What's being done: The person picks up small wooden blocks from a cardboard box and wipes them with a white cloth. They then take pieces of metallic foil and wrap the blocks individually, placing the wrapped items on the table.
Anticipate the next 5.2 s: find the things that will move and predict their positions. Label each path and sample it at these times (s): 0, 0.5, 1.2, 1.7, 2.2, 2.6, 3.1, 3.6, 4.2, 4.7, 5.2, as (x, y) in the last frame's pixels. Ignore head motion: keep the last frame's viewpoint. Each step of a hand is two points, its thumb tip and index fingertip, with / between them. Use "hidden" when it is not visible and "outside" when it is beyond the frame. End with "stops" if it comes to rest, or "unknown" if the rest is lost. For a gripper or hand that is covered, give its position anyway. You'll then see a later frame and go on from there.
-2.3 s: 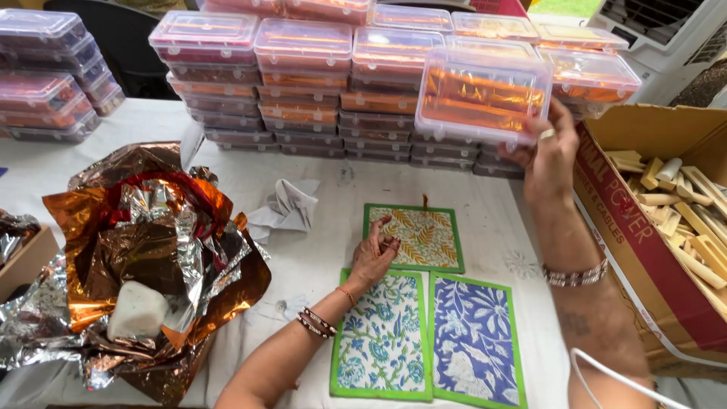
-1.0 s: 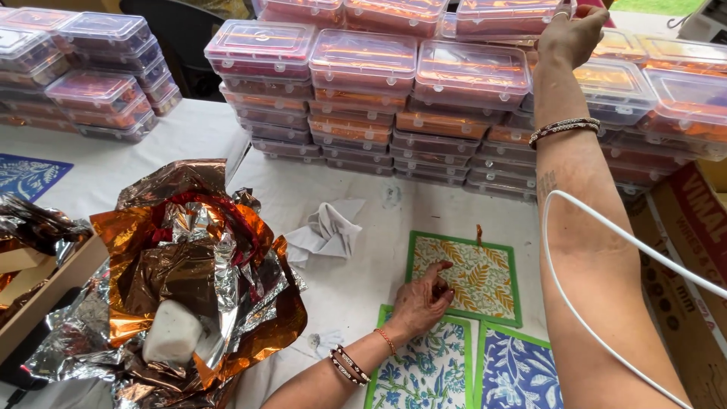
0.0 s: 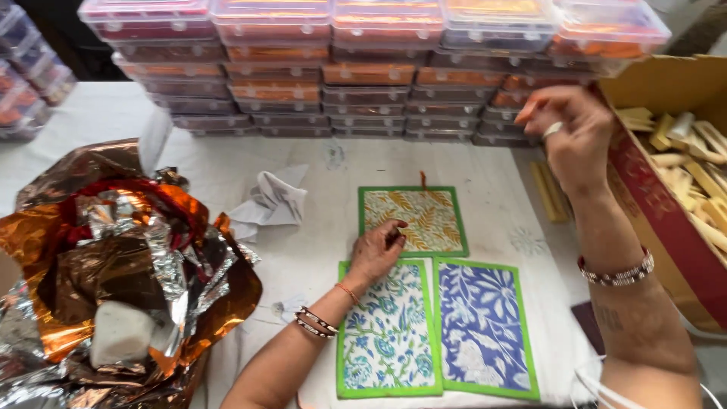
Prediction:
small yellow packet: hidden hidden hidden hidden (608, 306) (576, 285) (573, 297) stops
right hand: (540, 108)/(533, 106) (602, 301)/(600, 293) (664, 363)/(667, 356) (664, 369)/(675, 361) (622, 325)/(634, 320) (582, 297)/(592, 289) (668, 232)/(674, 234) (720, 216)/outside (633, 192)/(644, 181) (609, 187)/(608, 178) (605, 194)/(602, 191)

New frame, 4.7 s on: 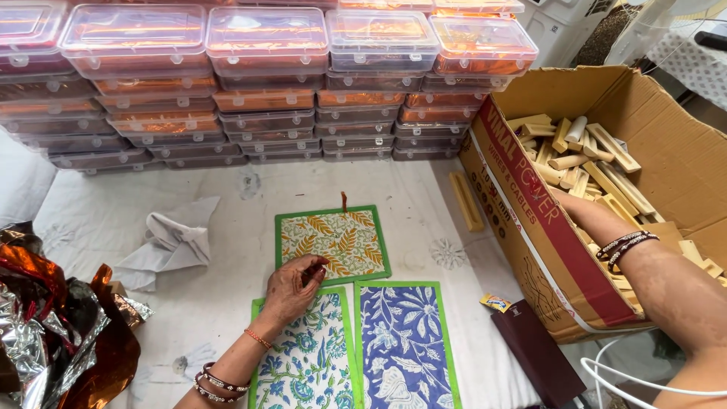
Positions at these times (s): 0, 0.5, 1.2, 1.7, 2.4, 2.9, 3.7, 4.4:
long grooved wooden block: hidden hidden (558, 132) (579, 124) (550, 91) (324, 263) (319, 260) (314, 264)
grooved wooden block: hidden hidden (603, 170) (613, 164) (593, 118) (346, 251) (324, 240) (329, 245)
white cloth: (168, 243) (168, 243) (168, 243) (168, 243) (168, 243) (168, 243) (168, 243) (203, 224)
left hand: (324, 270)/(326, 263) (325, 272)/(327, 266) (325, 271)/(327, 264) (326, 273)/(327, 266) (325, 272)/(326, 260) (290, 259)/(287, 237) (293, 250)/(283, 233) (214, 235)/(207, 222)
right hand: (524, 192)/(525, 182) (520, 199)/(521, 195) (577, 163)/(572, 156) (592, 154)/(589, 140) (580, 118)/(583, 108) (352, 258)/(338, 243) (342, 245)/(342, 234) (341, 247)/(347, 217)

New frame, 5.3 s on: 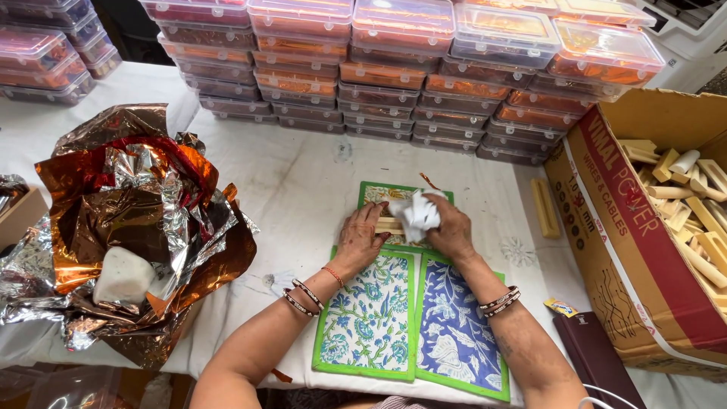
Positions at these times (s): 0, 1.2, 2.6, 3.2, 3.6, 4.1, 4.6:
grooved wooden block: hidden (389, 219) hidden (393, 209) stops
white cloth: (416, 214) (409, 212) (402, 210) (430, 194) (440, 190) (432, 195) (424, 195)
left hand: (389, 237)/(384, 202) (397, 237)/(383, 214) (381, 235)/(382, 219) (383, 221)/(383, 219) (379, 221)/(379, 213) (398, 238)/(389, 217) (394, 236)/(387, 216)
right hand: (427, 225)/(425, 197) (421, 211)/(428, 199) (408, 234)/(394, 210) (430, 215)/(432, 204) (440, 215)/(435, 194) (421, 221)/(428, 206) (424, 227)/(419, 206)

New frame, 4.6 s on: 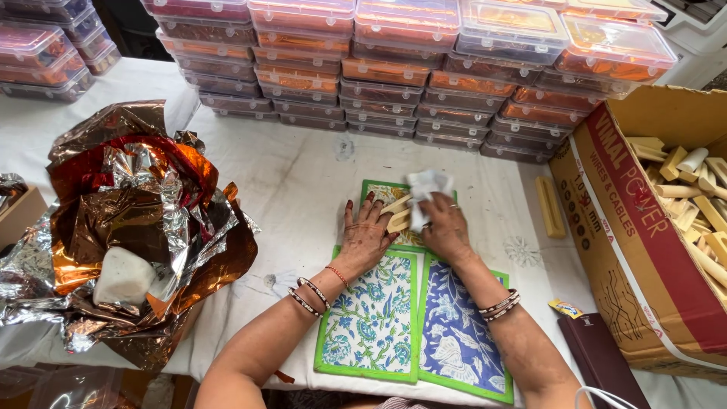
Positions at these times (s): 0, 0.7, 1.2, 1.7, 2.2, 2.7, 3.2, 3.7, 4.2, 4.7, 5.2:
long grooved wooden block: (401, 220) (405, 218) (407, 214) (401, 237) (404, 227) (406, 217) (400, 219) (399, 212) (388, 232) (397, 226) (407, 219)
grooved wooden block: (396, 206) (400, 204) (392, 201) (372, 205) (372, 205) (372, 205) (372, 205) (384, 199) (389, 201) (394, 203) (400, 206)
white cloth: (427, 193) (431, 194) (452, 186) (416, 201) (395, 203) (447, 195) (425, 190) (446, 188) (405, 207) (405, 187) (444, 187)
left hand: (397, 235)/(389, 214) (390, 222)/(386, 215) (391, 220)/(384, 215) (390, 217)/(388, 214) (387, 235)/(389, 220) (389, 228)/(386, 225) (388, 232)/(386, 222) (367, 213)/(359, 191) (387, 219)/(389, 213) (378, 209)/(381, 206) (395, 232)/(389, 215)
right hand: (428, 226)/(422, 204) (431, 218)/(431, 200) (442, 209)/(445, 191) (425, 224)/(421, 202) (409, 238)/(394, 218) (450, 212)/(448, 188) (417, 227)/(414, 202) (447, 217)/(442, 191) (409, 233)/(395, 201) (410, 219)/(412, 197) (442, 223)/(435, 189)

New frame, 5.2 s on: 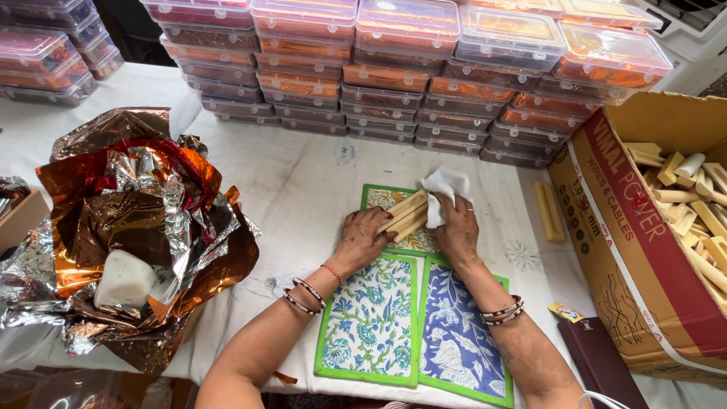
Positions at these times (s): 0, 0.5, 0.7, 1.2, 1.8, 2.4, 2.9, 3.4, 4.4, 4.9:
long grooved wooden block: (408, 223) (403, 227) (406, 220) (393, 227) (431, 211) (407, 222) (398, 228) (402, 227) stops
grooved wooden block: (402, 208) (400, 213) (408, 209) (392, 217) (425, 206) (408, 216) (396, 220) hidden hidden hidden
white cloth: (444, 191) (426, 195) (449, 187) (408, 205) (393, 219) (442, 193) (420, 201) (432, 198) (394, 201) (436, 191)
left hand: (395, 235)/(390, 218) (395, 241)/(393, 219) (381, 232)/(387, 219) (383, 236)/(387, 212) (377, 233)/(381, 197) (386, 237)/(397, 218) (389, 235)/(389, 208) (397, 242)/(394, 224) (390, 246)/(391, 215) (397, 240)/(391, 222)
right hand: (442, 227)/(435, 193) (425, 230)/(417, 199) (452, 223)/(442, 190) (415, 233)/(404, 208) (405, 245)/(383, 222) (446, 227)/(438, 195) (428, 235)/(414, 206) (436, 229)/(427, 203) (404, 234)/(403, 210) (446, 223)/(440, 195)

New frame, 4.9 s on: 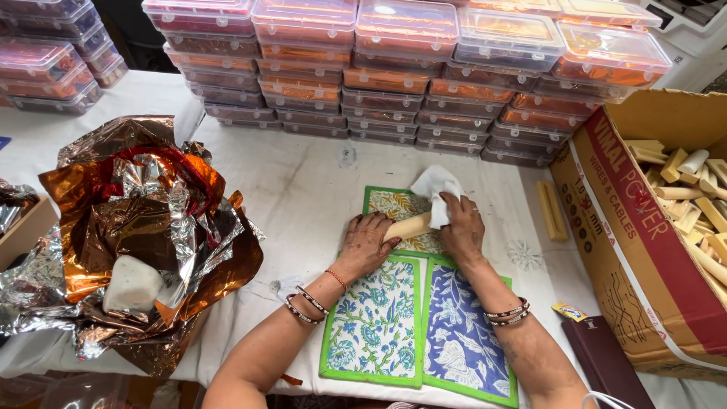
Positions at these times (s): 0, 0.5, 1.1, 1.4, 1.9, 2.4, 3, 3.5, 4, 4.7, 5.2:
long grooved wooden block: (409, 227) (401, 230) (394, 231) (405, 225) (389, 230) (405, 222) (402, 225) (403, 225) (427, 222) (405, 205) (403, 221)
grooved wooden block: hidden hidden hidden hidden hidden (386, 199) (396, 204) (399, 205) (409, 200) (395, 203) (392, 207)
white cloth: (437, 191) (418, 199) (411, 203) (434, 190) (400, 207) (442, 195) (437, 200) (440, 198) (384, 216) (436, 194) (444, 201)
left hand: (399, 240)/(392, 222) (395, 244)/(389, 226) (389, 234)/(387, 222) (394, 238)/(391, 216) (384, 240)/(387, 218) (369, 214)/(363, 200) (393, 237)/(381, 218) (391, 243)/(385, 221) (389, 245)/(386, 218) (391, 220)/(384, 218) (393, 222)/(392, 228)
right hand: (447, 223)/(441, 195) (421, 237)/(419, 207) (416, 240)/(405, 214) (444, 227)/(434, 197) (407, 240)/(399, 217) (456, 214)/(456, 194) (441, 225)/(435, 203) (445, 223)/(439, 202) (400, 243)/(390, 225) (444, 212)/(449, 194) (431, 225)/(430, 197)

